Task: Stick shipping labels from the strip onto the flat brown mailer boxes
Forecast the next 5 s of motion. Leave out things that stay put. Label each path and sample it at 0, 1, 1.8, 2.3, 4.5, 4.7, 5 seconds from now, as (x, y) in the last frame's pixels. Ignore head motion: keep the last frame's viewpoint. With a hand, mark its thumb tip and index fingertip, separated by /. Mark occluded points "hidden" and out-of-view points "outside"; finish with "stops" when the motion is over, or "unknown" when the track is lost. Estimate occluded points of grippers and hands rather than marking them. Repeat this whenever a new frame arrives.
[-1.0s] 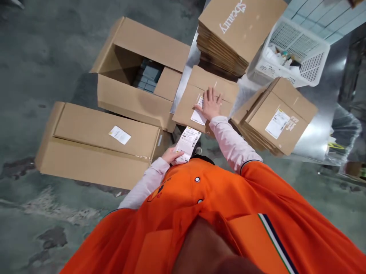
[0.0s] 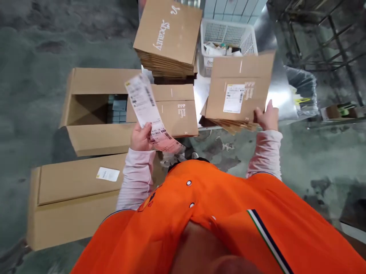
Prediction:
strip of white shipping labels: (149, 114) (171, 138) (162, 127) (155, 119) (142, 106) (154, 112) (181, 127)
flat brown mailer box: (188, 108) (234, 96) (234, 96) hidden hidden hidden hidden
flat brown mailer box: (173, 110) (173, 110) (172, 110) hidden (239, 96) hidden hidden
flat brown mailer box: hidden hidden hidden (176, 111) (183, 83) (208, 89) (235, 95)
left hand: (153, 121)/(151, 116) (173, 136)/(172, 134) unknown

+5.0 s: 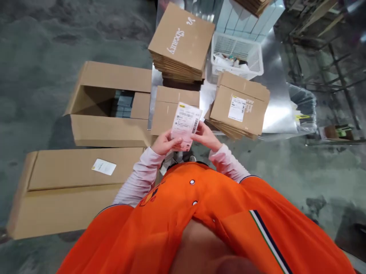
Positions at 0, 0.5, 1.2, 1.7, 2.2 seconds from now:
strip of white shipping labels: (185, 126) (173, 141) (161, 151) (154, 120) (165, 113)
flat brown mailer box: (173, 109) (173, 109) (173, 109) (175, 109) (239, 103)
left hand: (183, 138)/(182, 129) (170, 131)/(165, 140) (159, 149)/(160, 151) (154, 113)/(155, 116) (167, 127)/(164, 116)
right hand: (189, 134)/(188, 123) (170, 131)/(172, 131) (167, 147)/(163, 136) (190, 124)/(195, 118) (225, 118)/(232, 109)

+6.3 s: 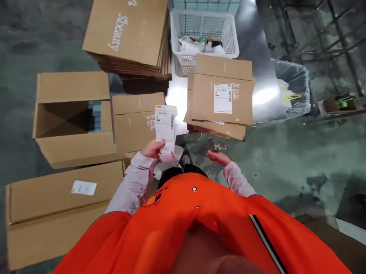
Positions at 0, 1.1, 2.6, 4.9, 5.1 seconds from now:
strip of white shipping labels: (166, 132) (143, 155) (100, 136) (92, 129) (134, 143)
flat brown mailer box: (139, 123) (139, 123) (218, 90) hidden hidden
flat brown mailer box: hidden hidden (127, 131) (225, 94) (219, 96)
left hand: (168, 139)/(170, 140) (145, 155)/(146, 152) (102, 152)/(107, 140) (94, 144)/(97, 136) (125, 156)/(131, 149)

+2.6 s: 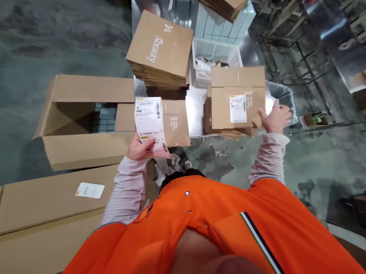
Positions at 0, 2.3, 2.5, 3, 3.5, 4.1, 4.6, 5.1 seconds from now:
strip of white shipping labels: (151, 126) (145, 120) (174, 134) (161, 151) (162, 150) (164, 166) (153, 128) (138, 119)
flat brown mailer box: (172, 123) (241, 101) (238, 102) (238, 102) (238, 102) (238, 102) (238, 102) hidden
flat brown mailer box: hidden (164, 122) (164, 122) (164, 122) (164, 122) (164, 122) (166, 122) (228, 84)
left hand: (155, 138)/(151, 131) (147, 132)/(144, 127) (170, 144)/(168, 141) (155, 142)/(152, 153) (164, 148)/(162, 148) (167, 178)/(167, 177) (150, 126)/(149, 127) (141, 121)/(143, 121)
right hand: (257, 105)/(266, 100) (262, 108)/(279, 100) (178, 141)/(180, 130) (160, 142)/(160, 141) (163, 138)/(164, 138) (157, 132)/(155, 120) (187, 135)/(190, 132) (256, 110)/(256, 104)

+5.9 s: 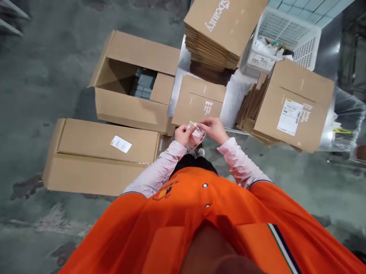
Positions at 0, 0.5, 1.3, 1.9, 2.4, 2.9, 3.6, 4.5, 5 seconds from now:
strip of white shipping labels: (196, 134) (191, 133) (192, 128) (184, 121) (175, 94) (205, 105) (195, 130) (194, 110) (193, 92)
flat brown mailer box: (198, 102) (198, 102) (198, 102) (198, 102) (200, 97) (294, 105) (294, 105) (294, 105) hidden
flat brown mailer box: hidden hidden hidden hidden hidden (220, 108) (220, 108) (199, 102) (312, 79)
left hand: (196, 126)/(190, 133) (192, 122)/(186, 130) (194, 135)/(191, 134) (182, 128)/(179, 128) (177, 95)/(176, 97) (201, 117)/(199, 114) (196, 122)/(191, 127) unknown
right hand: (197, 124)/(198, 125) (192, 123)/(193, 123) (194, 110)/(197, 111) (189, 129)/(185, 121) (216, 116)/(222, 109) (275, 123)/(284, 116) (194, 118)/(195, 119) (212, 122)/(216, 119) (334, 120)/(354, 111)

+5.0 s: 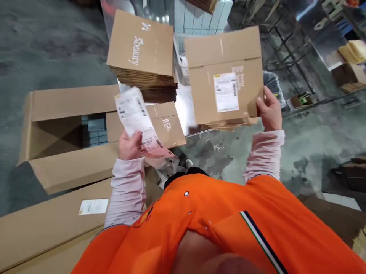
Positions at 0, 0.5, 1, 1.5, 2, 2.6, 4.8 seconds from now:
strip of white shipping labels: (139, 123) (164, 152) (162, 152) (157, 171) (137, 139) (154, 132) (121, 123)
flat brown mailer box: (225, 76) (228, 94) (228, 94) (228, 94) (228, 94) hidden hidden
flat brown mailer box: (164, 126) (164, 126) (164, 126) (164, 126) (155, 126) (232, 97) hidden
flat brown mailer box: hidden hidden hidden hidden hidden (170, 126) (225, 73)
left hand: (142, 129)/(137, 125) (162, 148)/(161, 144) (163, 147)/(159, 149) (154, 166)/(155, 169) (133, 133)/(137, 137) (159, 142)/(155, 136) (136, 137)/(128, 134)
right hand: (249, 99)/(256, 88) (164, 151)/(164, 146) (157, 137)/(158, 137) (157, 150)/(152, 139) (174, 133)/(176, 128) (212, 127)/(215, 115) (252, 100)/(259, 86)

